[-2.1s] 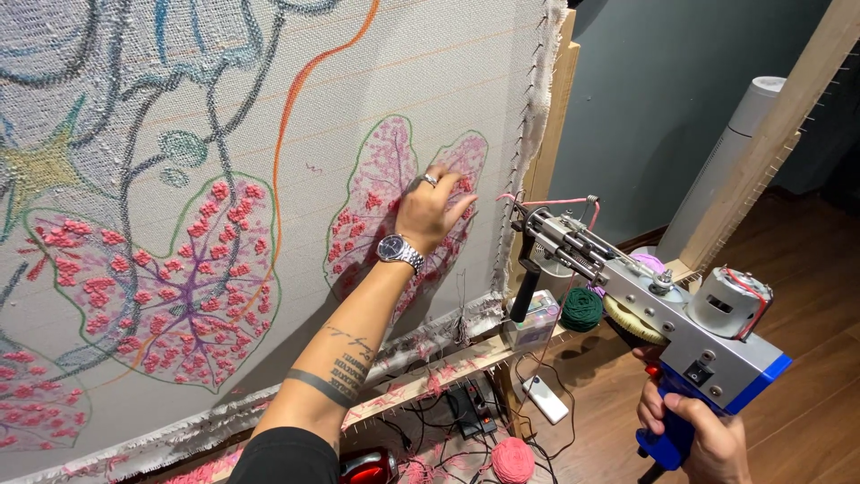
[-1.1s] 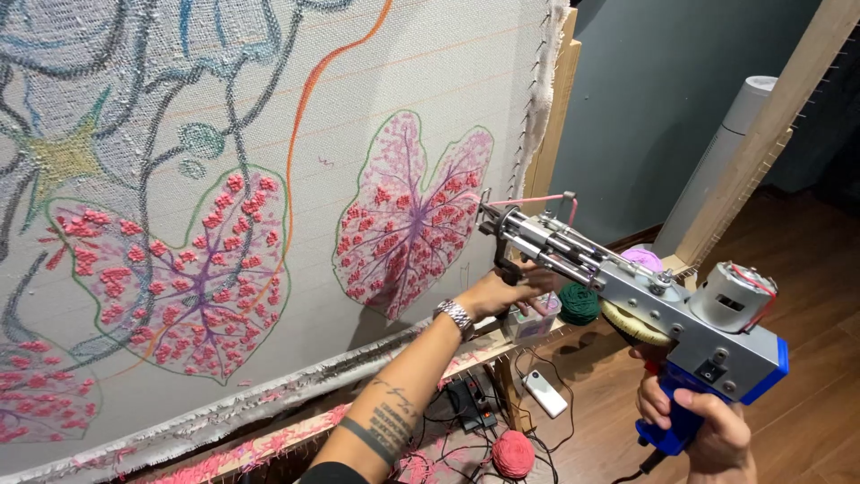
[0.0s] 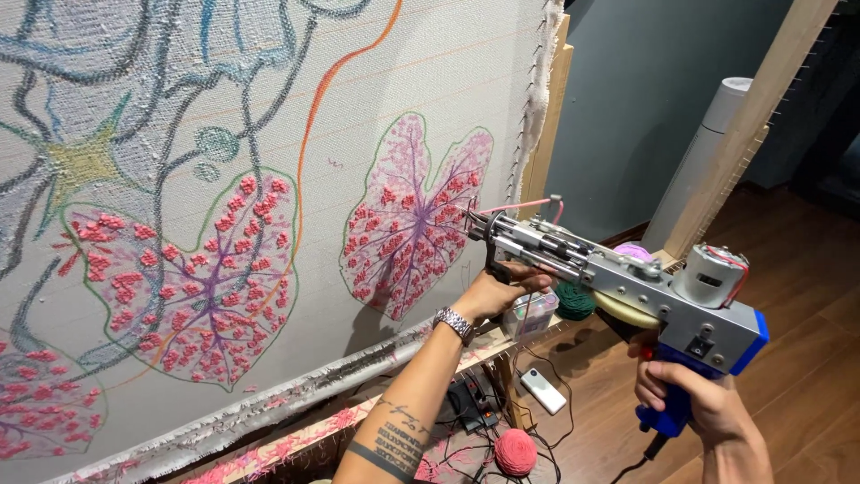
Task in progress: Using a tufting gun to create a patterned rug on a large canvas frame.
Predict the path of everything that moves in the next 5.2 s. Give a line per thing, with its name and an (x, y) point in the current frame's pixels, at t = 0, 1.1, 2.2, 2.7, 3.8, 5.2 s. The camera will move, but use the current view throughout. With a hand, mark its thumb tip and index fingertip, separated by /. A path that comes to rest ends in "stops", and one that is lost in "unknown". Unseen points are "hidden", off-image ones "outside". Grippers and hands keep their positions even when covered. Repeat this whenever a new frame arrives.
silver and blue tufting gun: (652, 301) (623, 253) (605, 240) (577, 252) (642, 248) (578, 256)
left hand: (546, 284)/(549, 279) (528, 250)/(531, 253) (522, 241)/(523, 242) (510, 226)/(511, 229) (547, 239)/(552, 242) (509, 242)/(510, 239)
right hand: (652, 366)/(633, 351) (631, 311)/(623, 301) (612, 298)/(611, 295) (566, 297)/(563, 287) (646, 305)/(628, 283) (565, 304)/(553, 291)

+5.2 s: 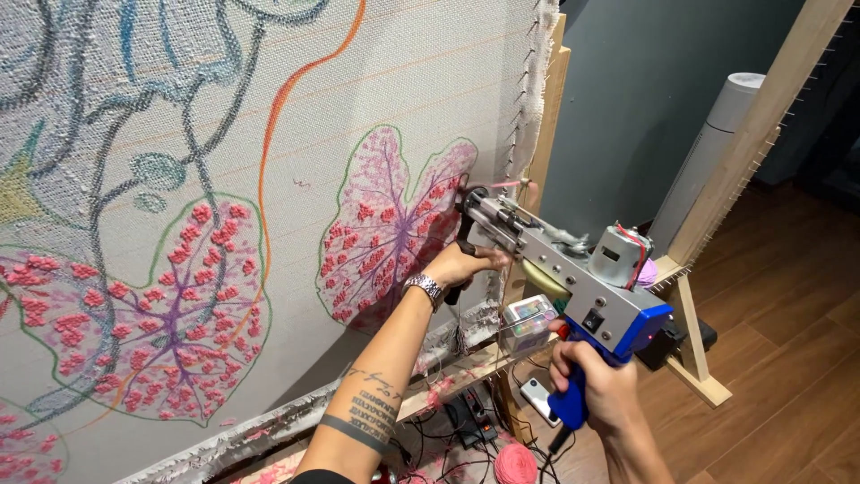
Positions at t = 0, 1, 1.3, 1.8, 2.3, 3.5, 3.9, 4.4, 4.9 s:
silver and blue tufting gun: (582, 285) (660, 288) (684, 295) (699, 315) (692, 314) (710, 360) (610, 402) (463, 411) (471, 429)
left hand: (504, 265)/(505, 260) (552, 258)/(554, 265) (526, 231)/(536, 224) (462, 195)/(466, 200) (490, 226)/(481, 237) (522, 316)/(523, 314) (500, 365)/(499, 366) (375, 421)/(394, 423) (373, 451)/(383, 444)
right hand: (567, 347)/(553, 329) (666, 361)/(643, 338) (682, 369)/(643, 332) (697, 395)/(657, 357) (691, 398)/(652, 357) (716, 447)/(678, 403) outside/(629, 449) (551, 313)/(525, 260) (428, 265)/(454, 195)

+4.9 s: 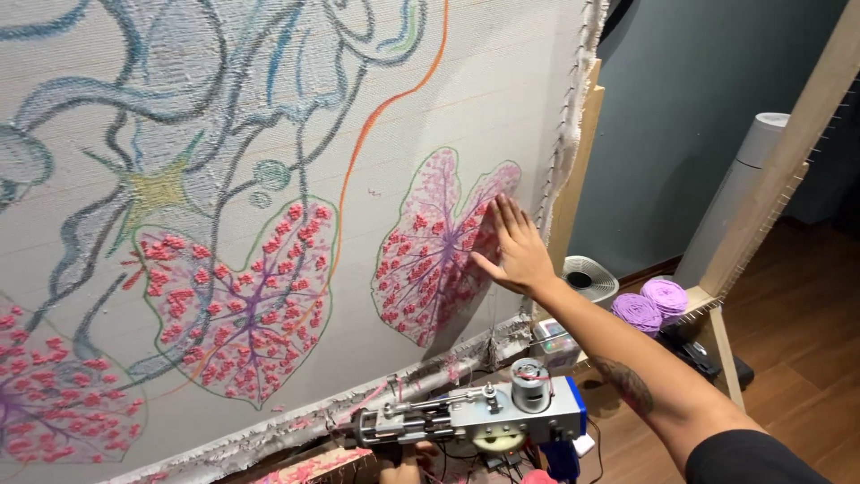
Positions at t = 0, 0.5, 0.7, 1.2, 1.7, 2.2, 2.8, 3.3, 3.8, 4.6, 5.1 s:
silver and blue tufting gun: (497, 417) (487, 391) (485, 340) (521, 297) (561, 303) (597, 309) (606, 321) (609, 307) (590, 299) (584, 299) (552, 287)
left hand: (408, 428)/(417, 425) (402, 428)/(415, 428) (391, 383)/(408, 384) (415, 344)/(426, 335) (442, 348)/(452, 339) (470, 356)/(478, 351) (491, 321)/(475, 331) (481, 294)/(471, 315) (472, 288)/(465, 312) (469, 291)/(463, 314) (455, 273)/(451, 290)
right hand: (472, 255)/(497, 198) (490, 248)/(517, 193) (558, 264)/(523, 289) (556, 329)/(555, 330) (605, 346)/(567, 346) (640, 360)/(602, 354) (621, 377)/(626, 363) (618, 369)/(616, 358) (593, 360)/(607, 351) (588, 358)/(602, 348) (549, 343)/(560, 341)

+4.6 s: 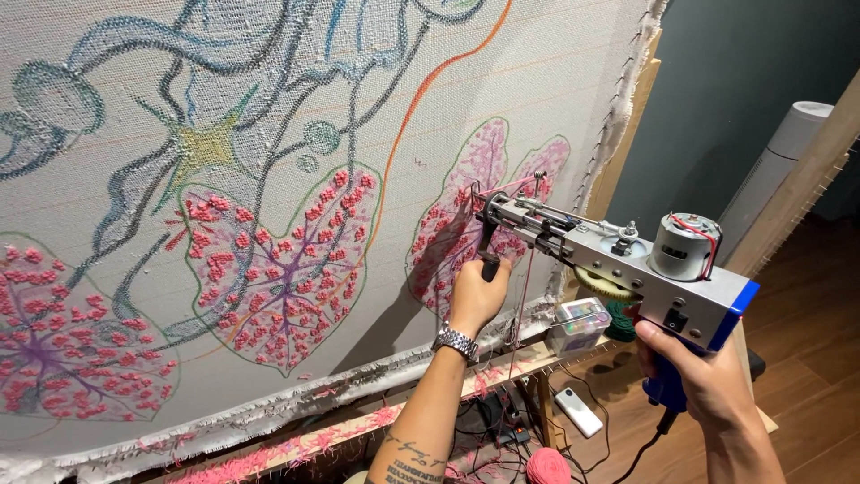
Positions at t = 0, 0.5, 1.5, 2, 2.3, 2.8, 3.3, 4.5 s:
silver and blue tufting gun: (634, 272) (597, 260) (580, 251) (582, 246) (616, 257) (669, 270) (667, 273) (649, 277)
left hand: (509, 260)/(500, 282) (493, 241)/(486, 259) (484, 227)/(475, 250) (484, 228)/(479, 247) (522, 246)/(526, 233) (552, 266)/(557, 267) (464, 184)/(477, 187) (541, 276)/(545, 280)
right hand: (640, 328)/(652, 319) (597, 312)/(606, 311) (579, 307)/(581, 308) (581, 309)/(584, 306) (621, 324)/(627, 313) (676, 339)/(679, 328) (674, 339)/(677, 319) (657, 347)/(660, 335)

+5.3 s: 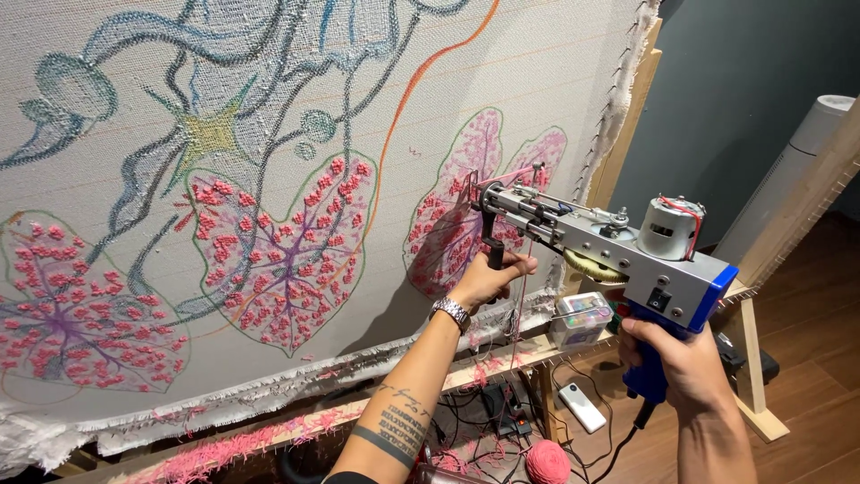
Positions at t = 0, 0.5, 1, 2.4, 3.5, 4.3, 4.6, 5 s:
silver and blue tufting gun: (621, 255) (590, 245) (583, 245) (655, 264) (585, 252) (642, 259) (668, 264) (643, 262)
left hand: (531, 264)/(533, 265) (514, 244)/(516, 245) (500, 234)/(503, 228) (546, 265)/(543, 270) (514, 236)/(514, 232) (548, 249)/(557, 249) (563, 263)/(567, 265) (552, 271)/(556, 267)
right hand: (628, 324)/(630, 311) (591, 308)/(595, 302) (579, 302)/(580, 297) (666, 332)/(670, 318) (585, 306)/(583, 302) (655, 329)/(655, 318) (683, 337)/(687, 317) (657, 333)/(659, 330)

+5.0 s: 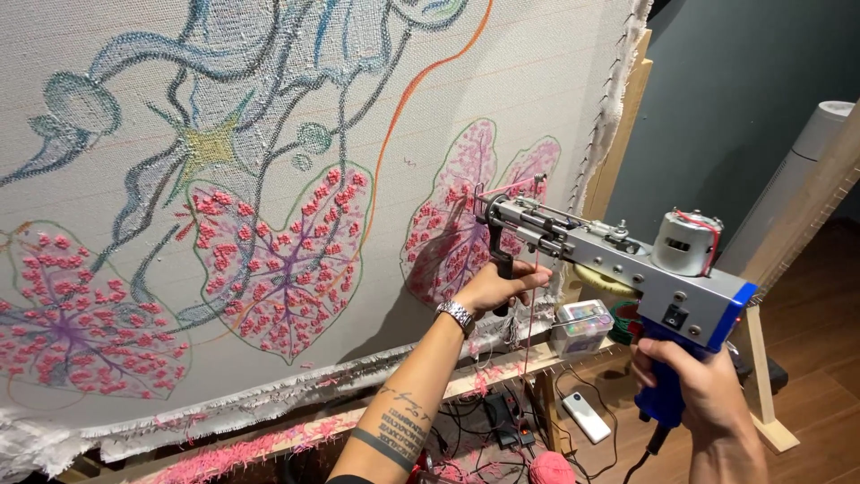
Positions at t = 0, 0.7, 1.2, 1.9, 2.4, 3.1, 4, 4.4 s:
silver and blue tufting gun: (632, 270) (593, 260) (574, 260) (615, 255) (659, 271) (629, 269) (580, 254) (588, 253)
left hand: (543, 279)/(547, 275) (528, 257)/(526, 254) (509, 243)/(508, 238) (528, 255)/(535, 243) (550, 277)/(553, 278) (542, 284)/(545, 279) (512, 240)/(510, 238) (517, 241)/(520, 236)
right hand: (644, 342)/(647, 339) (598, 325)/(600, 314) (568, 317)/(569, 318) (620, 323)/(624, 317) (674, 343)/(673, 325) (639, 338)/(639, 335) (572, 310)/(570, 310) (585, 311)/(585, 307)

